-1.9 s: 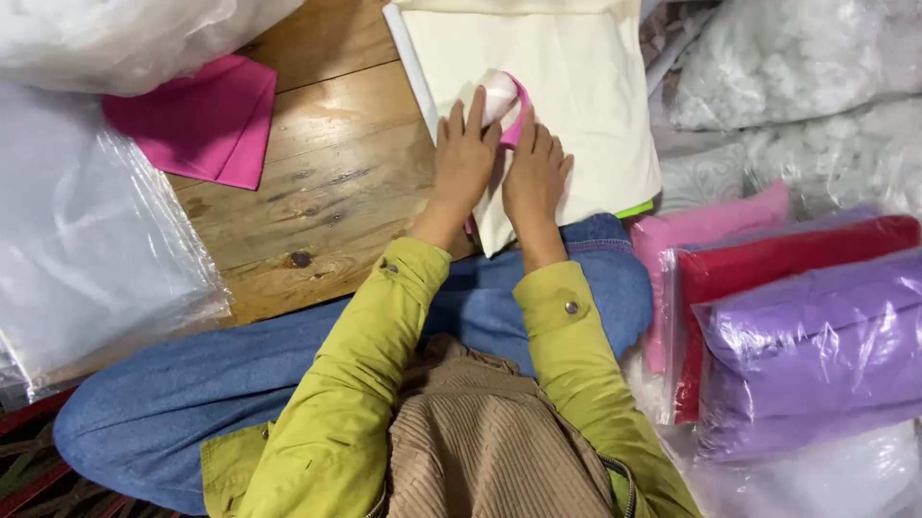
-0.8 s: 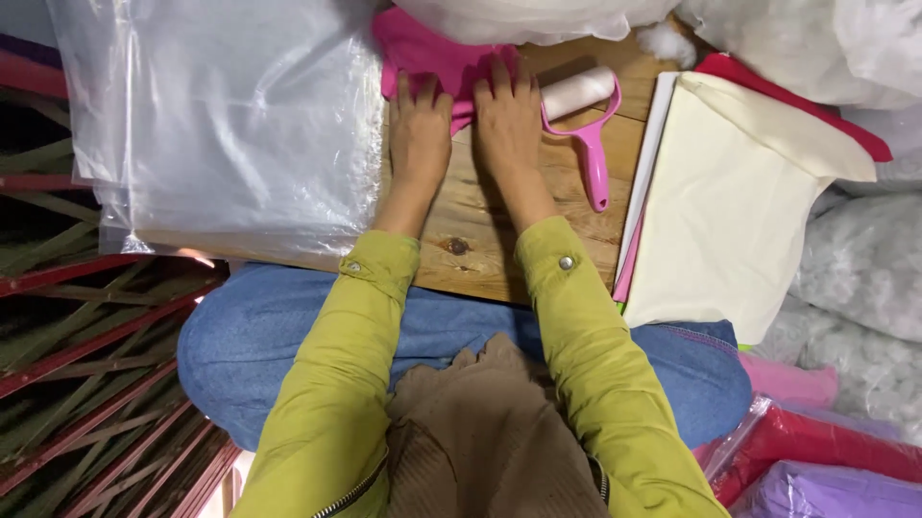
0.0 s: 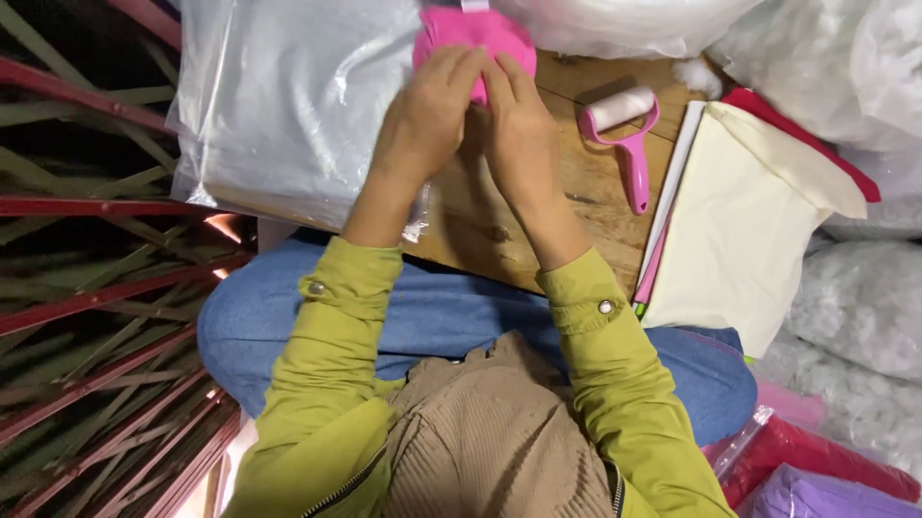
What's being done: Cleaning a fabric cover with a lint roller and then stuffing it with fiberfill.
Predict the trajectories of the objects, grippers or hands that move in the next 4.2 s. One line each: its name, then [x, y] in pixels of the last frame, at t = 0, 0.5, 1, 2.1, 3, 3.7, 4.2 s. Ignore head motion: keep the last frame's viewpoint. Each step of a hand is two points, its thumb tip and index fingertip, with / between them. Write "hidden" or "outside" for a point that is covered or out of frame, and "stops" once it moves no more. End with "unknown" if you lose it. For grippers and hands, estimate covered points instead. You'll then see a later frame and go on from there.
folded pink cloth: [474, 46] [294, 85] stops
cream fabric cover: [742, 226] [742, 226] [742, 226] [785, 256] [667, 427] [565, 373] [541, 202]
left hand: [469, 93]/[484, 51] [401, 139]/[386, 95] [683, 243]/[711, 206] [859, 181]/[890, 173] [554, 357]/[553, 354] [386, 278]/[399, 265] [540, 231]/[532, 189]
right hand: [483, 108]/[484, 58] [411, 160]/[418, 118] [697, 236]/[722, 193] outside outside [833, 423]/[828, 389] [565, 240]/[586, 205]

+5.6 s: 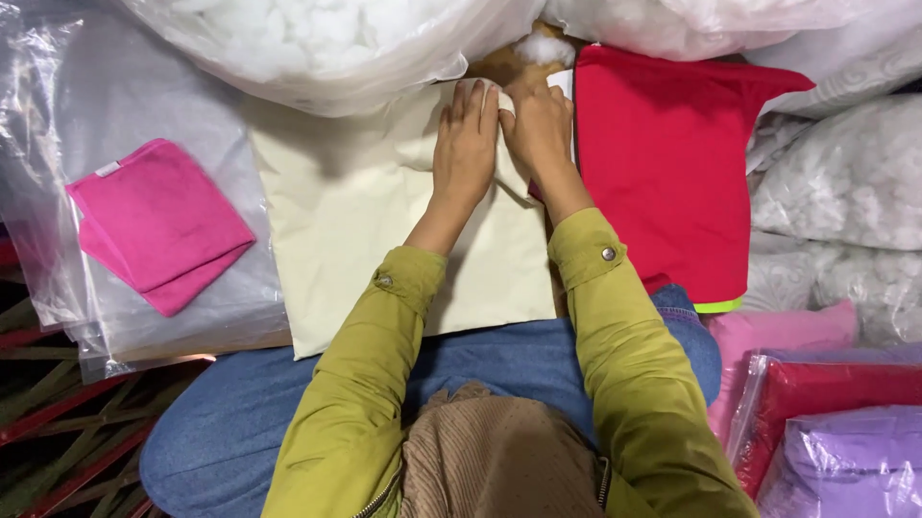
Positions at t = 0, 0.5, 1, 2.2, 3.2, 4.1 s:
pink lint roller: [469, 145] [469, 145] [469, 145] [644, 139] [650, 175] [650, 175]
cream fabric cover: [403, 216] [398, 241] [383, 294] [407, 263] [427, 456] [407, 216]
left hand: [497, 125]/[492, 88] [496, 152]/[507, 109] [247, 201]/[254, 221] [477, 193]/[489, 154] [144, 411]/[112, 389] [398, 202]/[370, 167]
right hand: [505, 113]/[508, 92] [506, 166]/[511, 145] [523, 216]/[517, 220] [644, 182]/[677, 138] [742, 336]/[734, 331] [440, 201]/[452, 158]

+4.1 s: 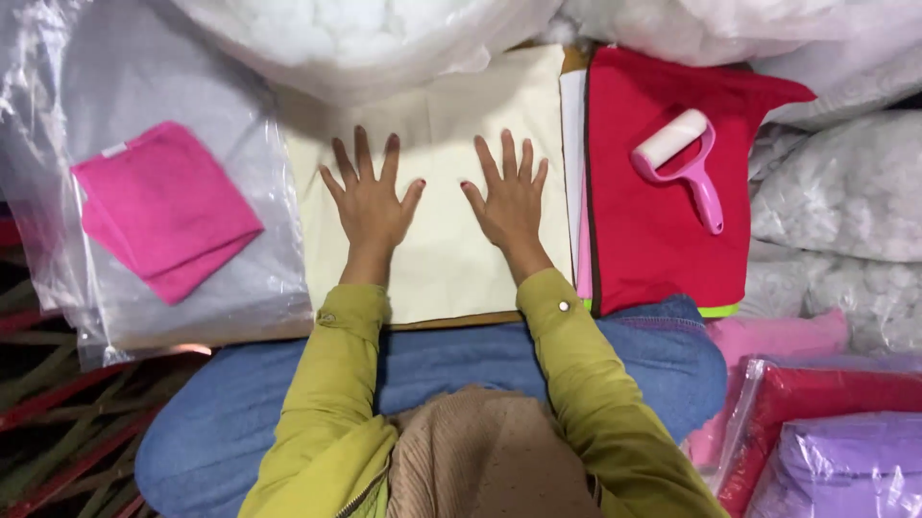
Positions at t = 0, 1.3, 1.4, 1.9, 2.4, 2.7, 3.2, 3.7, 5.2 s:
pink lint roller: [684, 163] [503, 265] [567, 263] [489, 270] [450, 213] [483, 155] [475, 103] [534, 163] [469, 299]
left hand: [421, 179]/[395, 142] [380, 267]/[352, 233] [380, 273]/[349, 241] [409, 286]/[384, 251] [394, 209]/[365, 176] [402, 179]/[371, 141] [409, 128]/[385, 92] [387, 178]/[356, 144] [395, 262]/[366, 229]
right hand: [463, 181]/[478, 138] [535, 271]/[523, 249] [596, 270]/[589, 250] [521, 279]/[514, 253] [490, 220]/[479, 199] [521, 168]/[512, 144] [512, 114]/[504, 90] [571, 175]/[565, 149] [502, 288]/[489, 271]

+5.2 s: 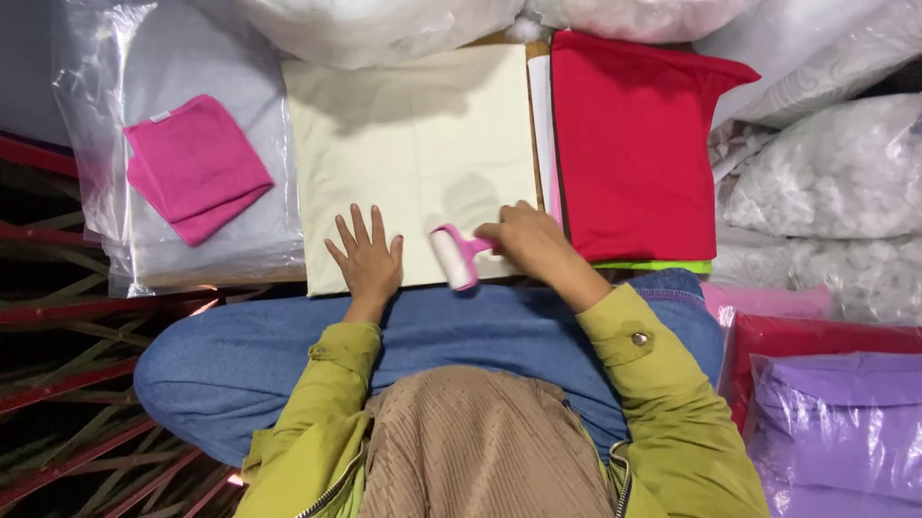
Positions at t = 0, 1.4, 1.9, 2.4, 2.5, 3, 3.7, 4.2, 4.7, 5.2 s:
pink lint roller: [464, 255] [505, 165] [471, 250] [468, 215] [508, 193] [502, 159] [460, 165] [508, 77] [534, 58] [496, 168]
left hand: [399, 238]/[374, 209] [390, 163]/[367, 134] [424, 243]/[407, 214] [414, 227]/[389, 197] [399, 234]/[370, 205] [375, 203]/[350, 176] [397, 215]/[380, 209] [385, 105]/[368, 76] [377, 97]/[367, 69] [383, 199]/[362, 173]
right hand: [495, 252]/[483, 236] [534, 174]/[530, 154] [504, 256]/[495, 238] [497, 216]/[488, 198] [536, 193]/[527, 174] [529, 163]/[524, 143] [491, 173]/[484, 152] [540, 83]/[537, 62] [569, 71]/[566, 46] [527, 178]/[525, 156]

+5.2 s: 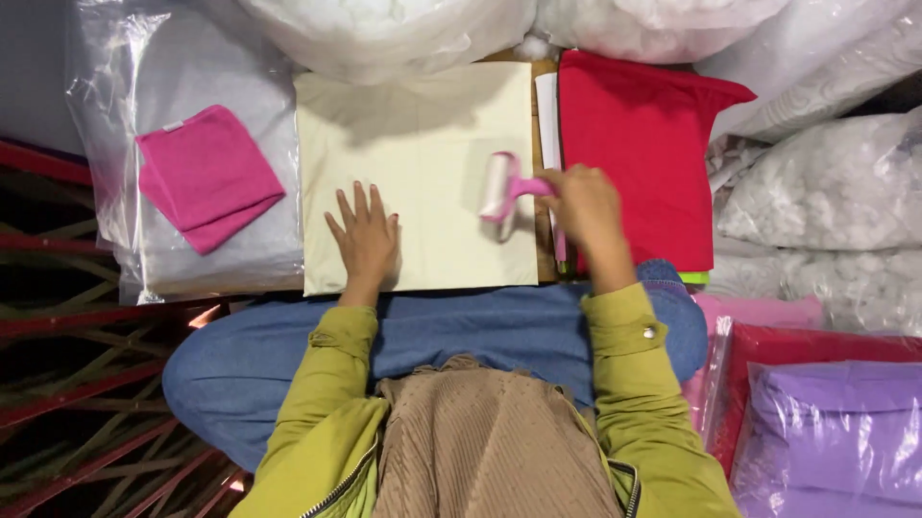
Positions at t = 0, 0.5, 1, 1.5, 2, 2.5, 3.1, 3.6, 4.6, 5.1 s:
pink lint roller: [511, 189] [463, 278] [480, 260] [509, 191] [554, 147] [527, 113] [501, 168] [521, 212] [478, 180] [477, 124]
left hand: [395, 216]/[374, 189] [417, 265]/[397, 237] [410, 254]/[387, 227] [409, 201]/[385, 172] [400, 182]/[368, 151] [418, 138]/[402, 104] [429, 172]/[414, 141] [378, 226]/[350, 199] [403, 194]/[374, 167] [410, 141]/[383, 111]
right hand: [543, 200]/[541, 178] [495, 297]/[488, 276] [514, 273]/[508, 253] [540, 199]/[538, 178] [590, 144]/[583, 125] [567, 110]/[559, 89] [541, 169]/[530, 149] [557, 221]/[552, 201] [516, 181]/[507, 161] [514, 127]/[507, 104]

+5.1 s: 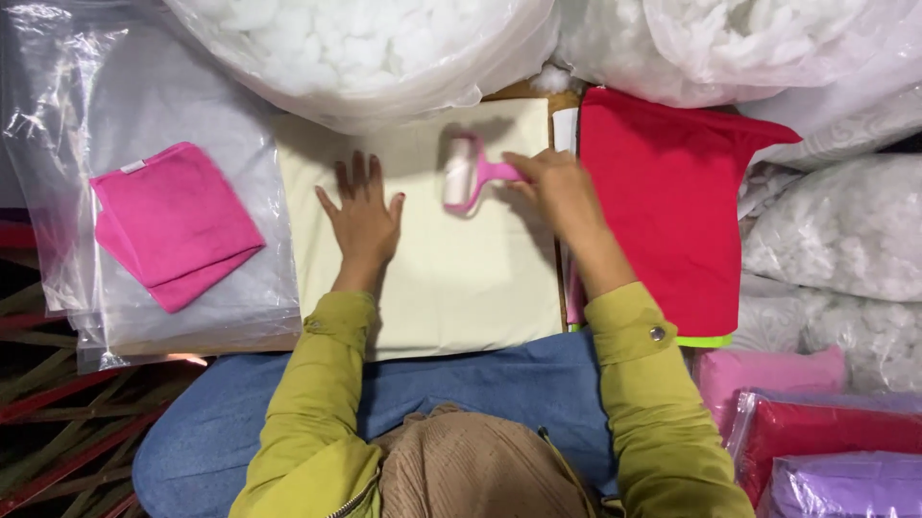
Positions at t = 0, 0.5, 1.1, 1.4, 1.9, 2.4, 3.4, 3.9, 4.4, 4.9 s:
pink lint roller: [475, 173] [564, 108] [486, 252] [548, 254] [485, 288] [455, 237] [613, 146] [685, 214] stops
cream fabric cover: [425, 230] [425, 230] [425, 230] [425, 230] [425, 230] [425, 230] [425, 230] [411, 228] [569, 441] outside
left hand: [403, 194]/[373, 160] [395, 146]/[373, 111] [398, 293]/[370, 262] [394, 303]/[367, 273] [372, 300]/[343, 268] [406, 256]/[375, 221] [398, 213]/[358, 176] [519, 254]/[523, 248] [391, 264]/[383, 279] outside
right hand: [514, 187]/[507, 161] [594, 133]/[596, 101] [522, 261]/[518, 240] [579, 270]/[580, 247] [523, 294]/[516, 270] [493, 238]/[483, 217] [649, 182]/[654, 151] [514, 302]/[531, 284] [755, 436]/[769, 431] outside

